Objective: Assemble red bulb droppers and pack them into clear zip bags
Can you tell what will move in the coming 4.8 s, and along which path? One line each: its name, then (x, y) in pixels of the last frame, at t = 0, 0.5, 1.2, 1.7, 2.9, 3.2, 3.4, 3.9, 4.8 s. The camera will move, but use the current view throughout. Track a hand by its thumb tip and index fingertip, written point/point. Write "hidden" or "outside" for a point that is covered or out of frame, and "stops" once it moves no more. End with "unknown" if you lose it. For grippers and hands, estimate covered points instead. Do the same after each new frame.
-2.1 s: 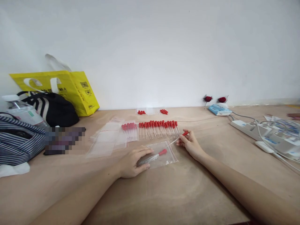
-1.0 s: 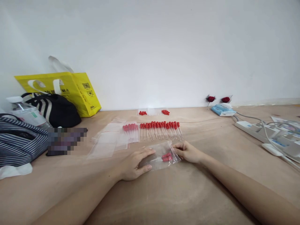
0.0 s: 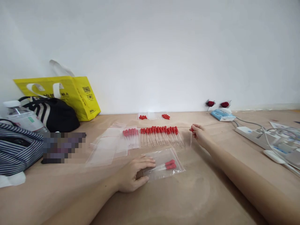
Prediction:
red bulb dropper: (191, 137) (186, 147) (164, 160) (159, 162) (159, 162) (159, 162) (159, 162) hidden hidden
red bulb dropper: hidden hidden hidden hidden (183, 148) (177, 147) (169, 155) (161, 158) (160, 159)
red bulb dropper: hidden hidden hidden hidden (190, 138) (194, 139) (200, 142) (200, 142) (208, 149)
left hand: (147, 179)/(157, 167) (148, 178)/(158, 167) (147, 179)/(157, 161) (150, 177)/(158, 163) (149, 170)/(156, 161) (150, 173)/(156, 161) (151, 173)/(156, 157) (151, 172)/(157, 156) (151, 172)/(157, 160)
right hand: (190, 126)/(190, 127) (193, 138)/(194, 139) (173, 153)/(172, 155) (176, 143)/(177, 145) (191, 135)/(190, 139) (186, 139)/(186, 142) (177, 149)/(178, 152) (170, 155)/(169, 155) (209, 151)/(203, 142)

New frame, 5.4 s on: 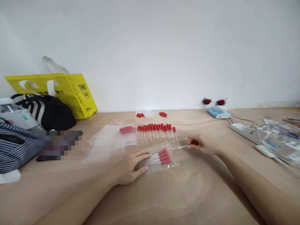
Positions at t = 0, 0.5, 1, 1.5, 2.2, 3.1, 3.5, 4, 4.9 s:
clear zip bag: (158, 159) (158, 159) (158, 159) (158, 159) (157, 158) (140, 167) (126, 137) stops
clear zip bag: hidden hidden hidden hidden hidden hidden hidden (106, 141) (143, 162)
red bulb dropper: (186, 146) (180, 151) (163, 161) hidden hidden hidden hidden hidden hidden
left hand: (147, 168)/(152, 157) (147, 168)/(152, 157) (147, 169)/(152, 157) (147, 169)/(153, 157) (147, 169)/(153, 155) (147, 159)/(146, 145) (130, 133)/(123, 127) (106, 142)/(99, 136) (144, 164)/(148, 146)
right hand: (189, 148)/(191, 148) (182, 153)/(183, 154) (173, 158)/(171, 157) (168, 156)/(169, 157) (167, 154)/(168, 159) (149, 149)/(153, 148) (166, 155)/(163, 148) (169, 157)/(166, 154) (173, 147)/(171, 148)

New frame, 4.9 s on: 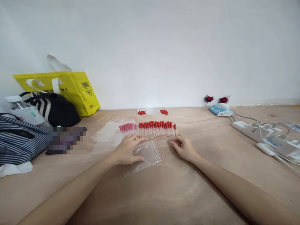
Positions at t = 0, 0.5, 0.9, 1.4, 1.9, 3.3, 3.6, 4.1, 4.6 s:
clear zip bag: (143, 157) (148, 157) (148, 157) (148, 158) (150, 156) (150, 156) (150, 155) (153, 153) (155, 156)
red bulb dropper: (175, 131) (175, 132) (183, 134) (172, 144) (166, 145) (151, 159) (150, 157) (152, 158) (158, 158)
left hand: (144, 160)/(148, 142) (148, 174)/(156, 159) (143, 166)/(151, 160) (143, 167)/(152, 158) (144, 166)/(151, 152) (143, 167)/(148, 157) (145, 165)/(151, 155) (146, 163)/(153, 156) (143, 165)/(150, 157)
right hand: (173, 144)/(171, 145) (175, 127)/(174, 127) (182, 125)/(183, 123) (180, 133)/(180, 133) (175, 135)/(175, 135) (163, 155)/(161, 157) (163, 152)/(161, 151) (163, 152)/(166, 156) (172, 134)/(173, 135)

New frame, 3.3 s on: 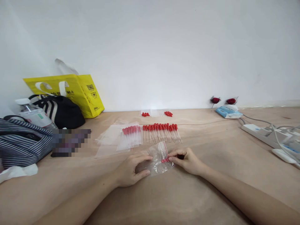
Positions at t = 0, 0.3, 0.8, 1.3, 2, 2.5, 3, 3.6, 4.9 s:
clear zip bag: (156, 159) (156, 158) (159, 157) (161, 160) (163, 159) stops
red bulb dropper: (158, 163) (157, 162) (159, 162) (166, 162) stops
red bulb dropper: hidden hidden hidden hidden (179, 132) (189, 146) (189, 146) (183, 144) (165, 156)
red bulb dropper: hidden hidden hidden hidden (184, 134) (191, 135) (197, 136) stops
right hand: (169, 159)/(167, 160) (170, 155)/(168, 154) (169, 156)/(173, 160) (178, 136)/(179, 138) (179, 121)/(178, 123) (197, 134)/(196, 134) (196, 136)/(195, 135) (191, 139)/(191, 138) (174, 152)/(172, 156)

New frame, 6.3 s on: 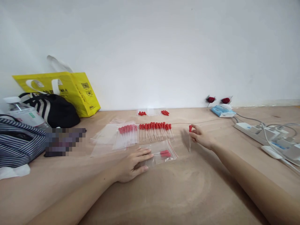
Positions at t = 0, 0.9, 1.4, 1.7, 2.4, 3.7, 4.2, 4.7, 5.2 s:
red bulb dropper: (190, 136) (168, 147) (159, 152) (159, 152) hidden hidden hidden hidden hidden
red bulb dropper: hidden hidden hidden hidden (169, 131) (175, 140) (166, 149) (158, 152) (157, 152)
left hand: (147, 168)/(154, 155) (147, 163)/(156, 156) (146, 162)/(154, 148) (146, 164)/(155, 153) (146, 164)/(153, 152) (147, 165)/(153, 149) (147, 164)/(153, 149) (147, 164)/(153, 149) (147, 165)/(155, 153)
right hand: (188, 133)/(188, 125) (172, 147)/(174, 143) (168, 147)/(167, 148) (169, 147)/(167, 146) (167, 130)/(169, 127) (176, 138)/(180, 139) (169, 146)/(171, 144) (167, 148)/(169, 152) (171, 126)/(172, 126)

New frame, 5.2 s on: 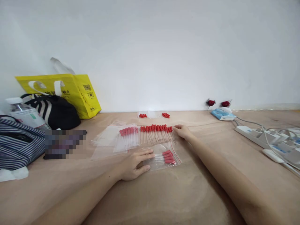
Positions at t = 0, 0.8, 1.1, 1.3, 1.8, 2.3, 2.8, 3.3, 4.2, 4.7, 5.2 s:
clear zip bag: (162, 157) (161, 157) (162, 156) (161, 157) (161, 156) (162, 158) (162, 157) (197, 165) (192, 137) stops
clear zip bag: hidden hidden hidden hidden hidden hidden hidden hidden (106, 142) (146, 151) (155, 162)
red bulb dropper: (173, 133) (184, 142) (181, 141) (172, 145) (161, 153) hidden hidden hidden hidden hidden hidden
left hand: (149, 168)/(157, 156) (148, 168)/(154, 153) (148, 167)/(154, 152) (148, 168)/(155, 152) (149, 169)/(157, 156) (149, 168)/(158, 161) (151, 174)/(161, 163) (131, 140)/(130, 136) (96, 134)/(97, 135) (134, 139)/(132, 138) (154, 180)/(162, 165)
right hand: (172, 129)/(174, 129) (193, 133)/(194, 136) (189, 135)/(190, 136) (182, 140)/(182, 140) (170, 151)/(170, 152) (169, 149)/(170, 150) (171, 155)/(169, 145) (193, 148)/(185, 140) (180, 134)/(178, 134) (170, 134)/(171, 133) (175, 130)/(177, 122)

